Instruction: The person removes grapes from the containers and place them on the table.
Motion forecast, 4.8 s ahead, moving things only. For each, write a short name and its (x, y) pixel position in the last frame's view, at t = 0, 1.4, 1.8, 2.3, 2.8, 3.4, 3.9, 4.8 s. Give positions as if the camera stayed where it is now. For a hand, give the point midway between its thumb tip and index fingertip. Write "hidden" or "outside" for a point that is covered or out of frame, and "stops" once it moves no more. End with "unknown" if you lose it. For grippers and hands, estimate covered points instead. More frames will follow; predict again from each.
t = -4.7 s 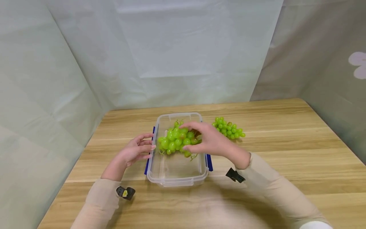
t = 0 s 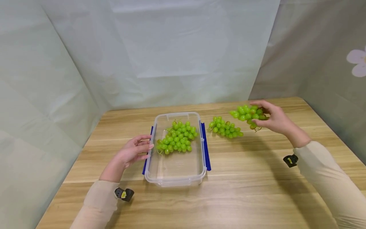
bunch of green grapes: (249, 114) (253, 121) (254, 123) stops
right hand: (246, 113) (249, 120) (248, 122) (248, 124) (246, 123) (246, 124) (246, 123) (245, 118)

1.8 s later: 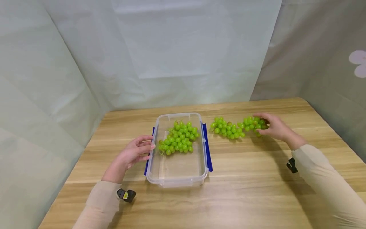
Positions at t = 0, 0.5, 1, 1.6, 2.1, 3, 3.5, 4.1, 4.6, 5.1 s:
right hand: (250, 123) (250, 124) (248, 124) (248, 124) (248, 123) (247, 119) (242, 121) (235, 123) (229, 126) (221, 129)

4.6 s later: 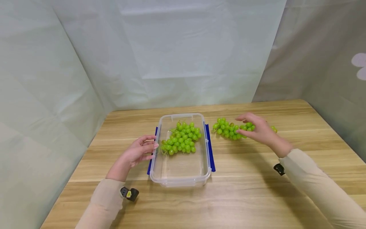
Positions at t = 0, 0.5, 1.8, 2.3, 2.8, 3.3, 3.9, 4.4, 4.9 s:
right hand: (231, 127) (223, 130) (204, 135) (198, 135) (188, 137) (182, 140) (176, 142) (173, 142) (169, 144)

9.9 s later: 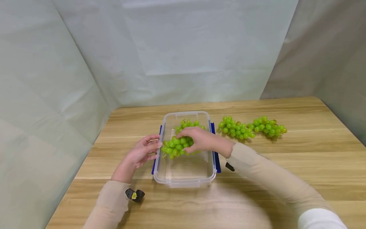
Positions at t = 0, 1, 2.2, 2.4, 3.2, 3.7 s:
bunch of green grapes: (180, 146) (183, 147) (190, 140) (191, 139) (203, 136) (212, 136)
right hand: (173, 145) (179, 145) (188, 139) (188, 138) (200, 134) (209, 134)

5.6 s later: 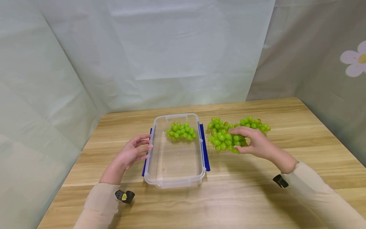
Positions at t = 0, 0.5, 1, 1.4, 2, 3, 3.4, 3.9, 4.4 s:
bunch of green grapes: (228, 141) (231, 146) (230, 152) stops
right hand: (227, 141) (229, 146) (227, 152) (225, 153) (223, 153) (224, 151) (222, 146) (219, 139) (214, 133)

